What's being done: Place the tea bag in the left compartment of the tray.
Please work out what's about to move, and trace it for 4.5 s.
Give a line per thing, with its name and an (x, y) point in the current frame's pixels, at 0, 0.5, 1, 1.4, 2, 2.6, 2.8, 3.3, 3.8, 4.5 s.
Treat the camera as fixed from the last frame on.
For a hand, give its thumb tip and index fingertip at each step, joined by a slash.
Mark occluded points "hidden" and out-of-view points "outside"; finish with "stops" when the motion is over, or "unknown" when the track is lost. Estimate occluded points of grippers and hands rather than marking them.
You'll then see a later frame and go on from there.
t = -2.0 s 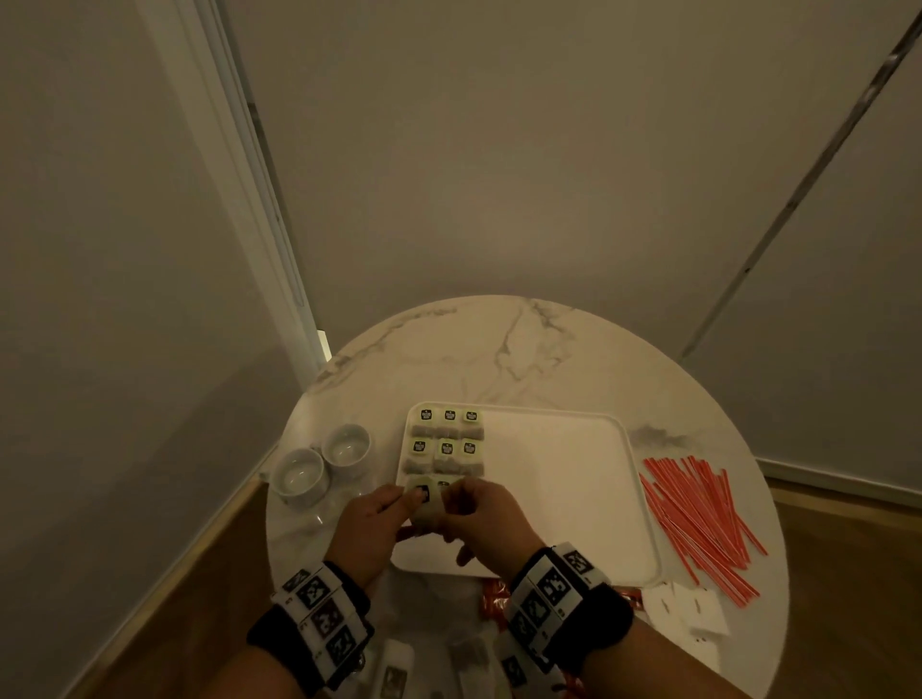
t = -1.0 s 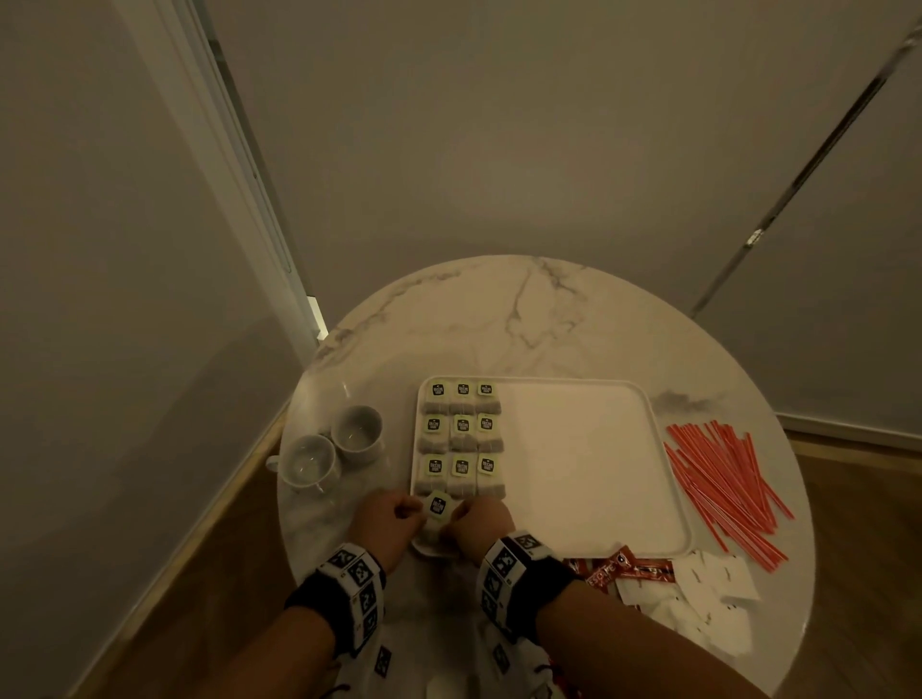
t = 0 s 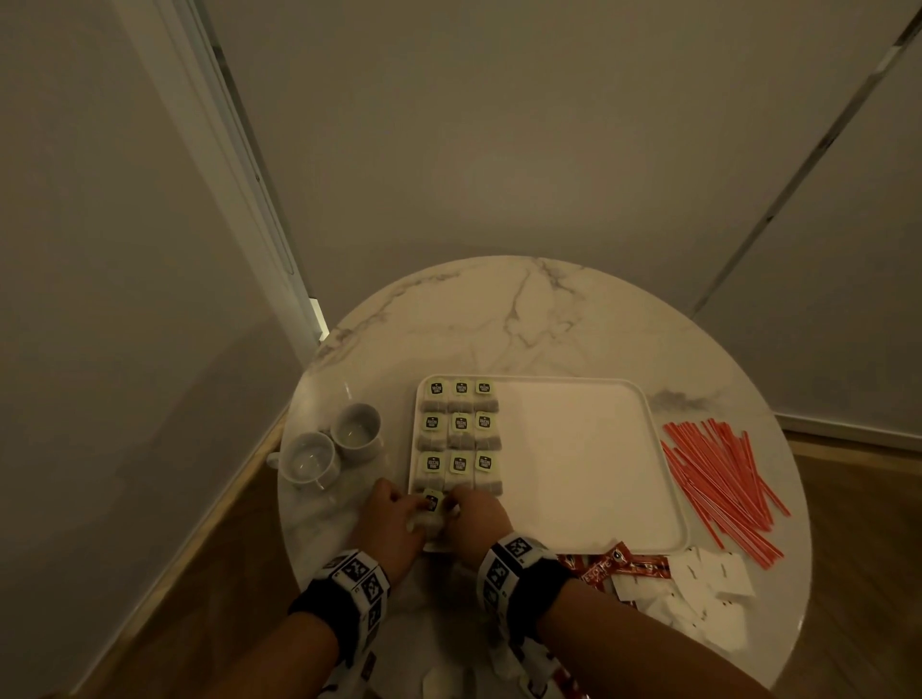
tea bag with green tag: hidden hidden hidden hidden (503, 638) (502, 627) (501, 624) (545, 523) (587, 478) (579, 470)
tea bag with green tag: (444, 683) (444, 683) (444, 683) (444, 683) (444, 683) (440, 612) (439, 587) (483, 543) hidden hidden
left hand: (425, 518)/(426, 492) (421, 519)/(417, 494) (422, 519)/(418, 498) (421, 516)/(418, 497) (437, 571)/(431, 549) (477, 668)/(449, 661) (446, 595)/(455, 593) (536, 553)/(535, 536) (551, 497)/(550, 510) (530, 428)/(526, 448)
right hand: (448, 509)/(445, 502) (445, 510)/(446, 501) (442, 508)/(447, 495) (443, 513)/(444, 495) (493, 522)/(482, 518) (497, 625)/(488, 596) (505, 607)/(506, 593) (541, 529)/(539, 516) (563, 466)/(568, 460) (581, 457)/(569, 402)

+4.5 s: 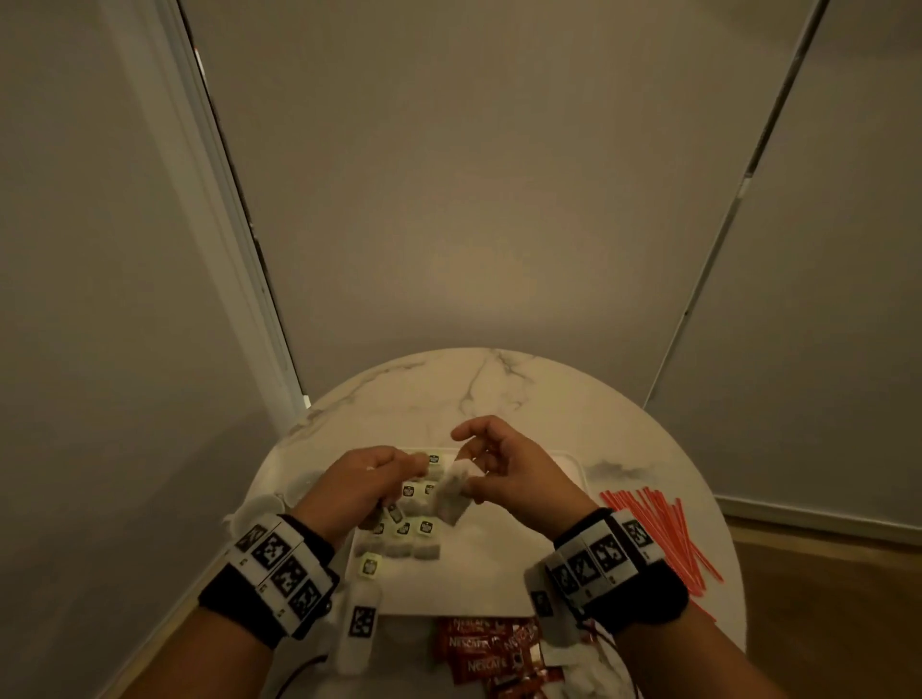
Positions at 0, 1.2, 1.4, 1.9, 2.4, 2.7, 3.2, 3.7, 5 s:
tea bag with green tag: (454, 491) (467, 505) (477, 493) (518, 442) (486, 491) (498, 459) (481, 438) (458, 501) (437, 493)
left hand: (422, 462)/(422, 481) (423, 423)/(435, 428) (462, 465)/(468, 451) (454, 544)/(455, 554) (375, 408)/(383, 400) (449, 549)/(450, 508) (469, 555)/(472, 562) (414, 450)/(423, 439) (430, 486)/(440, 497)
right hand: (466, 487)/(453, 439) (465, 486)/(473, 491) (476, 474)/(486, 479) (507, 423)/(518, 430) (469, 485)/(471, 462) (483, 439)/(486, 453) (488, 422)/(461, 417) (458, 475)/(462, 484) (443, 509)/(437, 492)

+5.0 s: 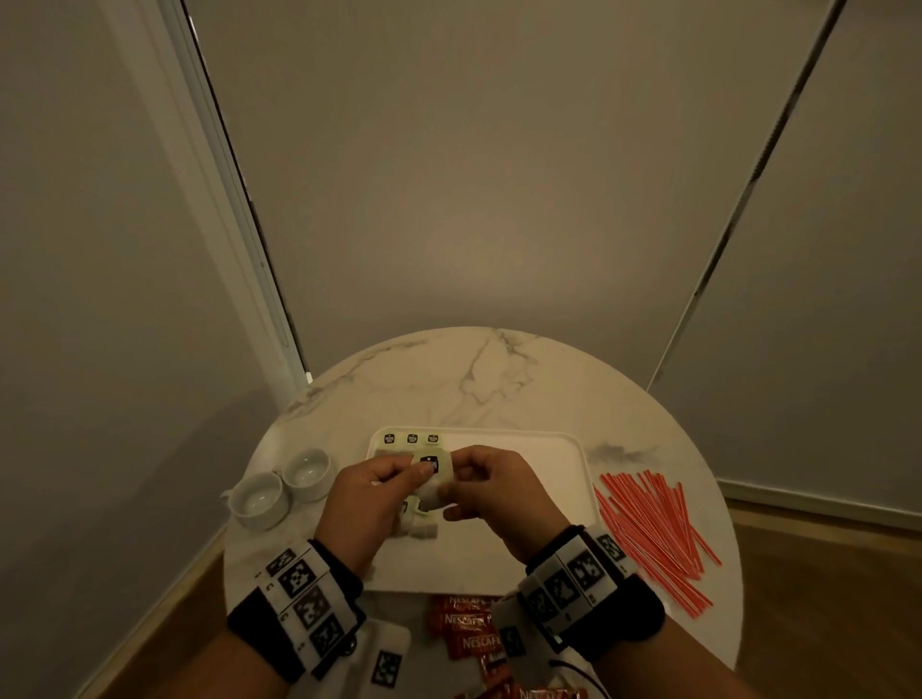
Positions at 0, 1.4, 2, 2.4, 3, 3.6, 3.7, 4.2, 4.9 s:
tea bag with green tag: (432, 476) (399, 557) stops
tea bag with green tag: hidden hidden hidden hidden hidden (347, 536) (357, 525) (445, 466) (444, 451)
left hand: (426, 467)/(435, 479) (367, 577)/(372, 567) (354, 582)/(356, 556) (354, 571)/(369, 544) (361, 563)/(364, 557) (370, 492)/(379, 470) (380, 460)/(414, 469) (424, 474)/(428, 448) (435, 434)/(431, 441)
right hand: (439, 491)/(433, 473) (402, 548)/(401, 550) (407, 559)/(410, 552) (391, 566)/(405, 548) (386, 571)/(391, 562) (380, 518)/(380, 500) (375, 517)/(375, 489) (454, 483)/(453, 468) (456, 453)/(438, 464)

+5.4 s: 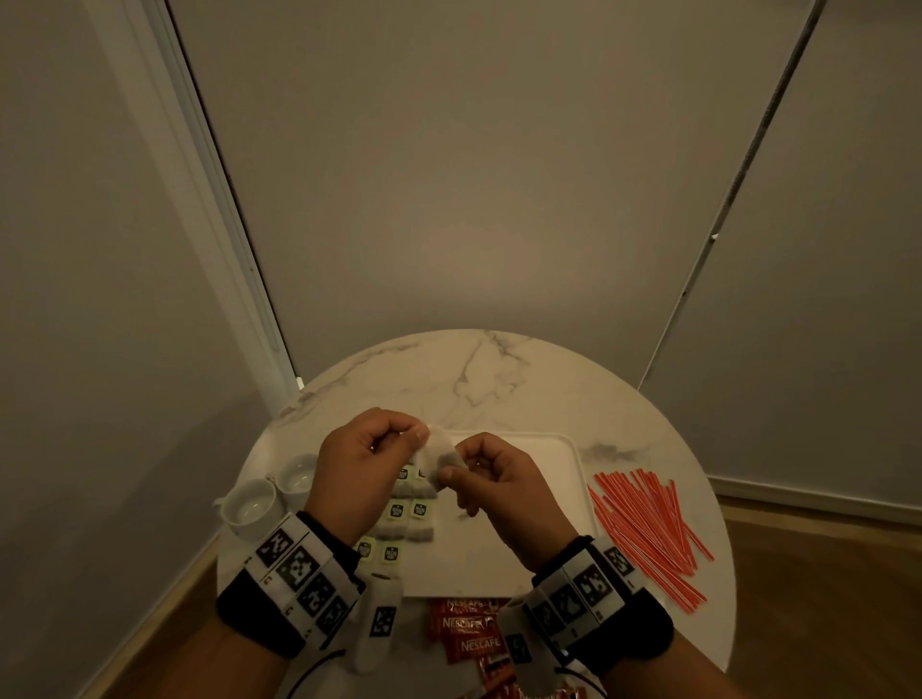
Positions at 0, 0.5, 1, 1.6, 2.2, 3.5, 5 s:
tea bag with green tag: (439, 458) (439, 464) (440, 446) (444, 438) (468, 443) (447, 486) (445, 488)
left hand: (419, 430)/(426, 434) (434, 447)/(439, 445) (423, 424)/(421, 409) (426, 437)/(428, 419) (469, 473)/(494, 495) (421, 445)/(429, 437) (435, 473)/(447, 485)
right hand: (444, 473)/(451, 468) (444, 486)/(453, 468) (447, 455)/(446, 458) (453, 434)/(444, 443) (476, 430)/(486, 440) (454, 458)/(464, 471) (454, 458)/(453, 465)

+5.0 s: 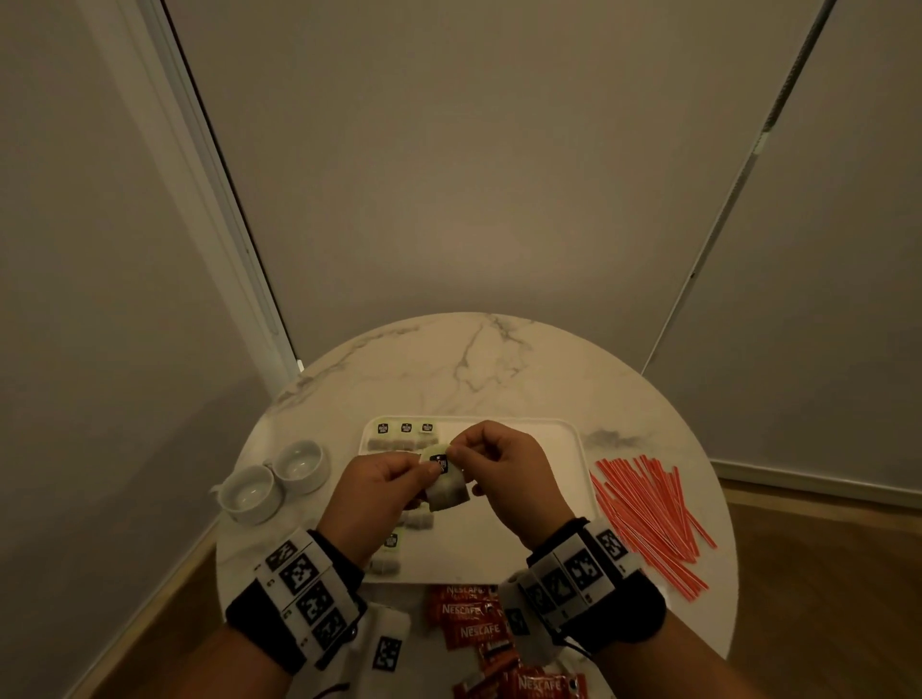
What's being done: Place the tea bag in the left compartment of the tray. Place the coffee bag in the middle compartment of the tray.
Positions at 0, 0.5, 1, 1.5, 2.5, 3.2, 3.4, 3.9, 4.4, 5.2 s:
tea bag with green tag: (444, 478) (441, 498) (443, 495) (440, 498) (420, 555) stops
left hand: (434, 463)/(446, 476) (440, 467)/(446, 479) (440, 474)/(444, 483) (433, 489)/(435, 491) (393, 565)/(406, 565) (383, 572)/(399, 558) (382, 572)/(398, 547) (381, 575)/(395, 549) (401, 581)/(418, 562) (454, 623)/(457, 600)
right hand: (453, 448)/(452, 455) (441, 455)/(444, 465) (448, 462)/(450, 476) (443, 471)/(446, 483) (427, 538)/(425, 548) (404, 559)/(430, 539) (400, 559)/(422, 544) (411, 558)/(421, 546) (427, 531)/(441, 535) (491, 633)/(479, 617)

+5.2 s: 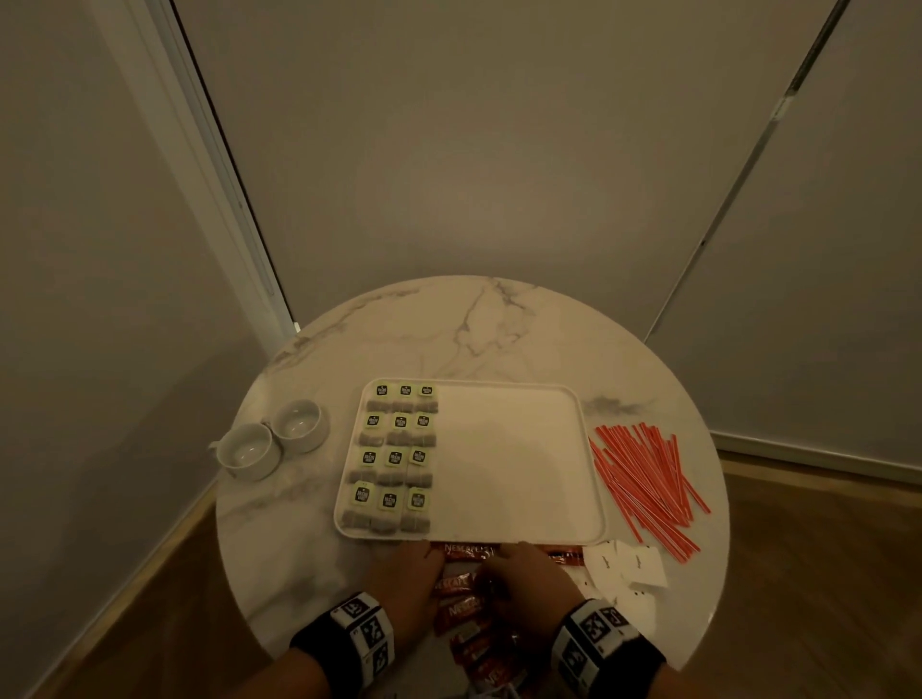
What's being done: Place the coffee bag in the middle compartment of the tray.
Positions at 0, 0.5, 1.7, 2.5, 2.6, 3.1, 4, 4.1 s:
red Nescafe coffee sachet: (458, 584) (448, 581) (484, 517) (467, 505) (465, 499) (459, 523) stops
left hand: (452, 578)/(454, 557) (432, 600)/(437, 591) (484, 515)/(478, 516) (444, 495)/(449, 493) (429, 492)/(436, 489) (447, 532)/(455, 521) (463, 556)/(481, 535) (468, 568)/(491, 540)
right hand: (487, 588)/(476, 573) (478, 576)/(477, 554) (485, 496)/(482, 501) (483, 498)/(468, 499) (493, 496)/(477, 497) (480, 509)/(474, 508) (469, 520)/(464, 520) (469, 521)/(465, 520)

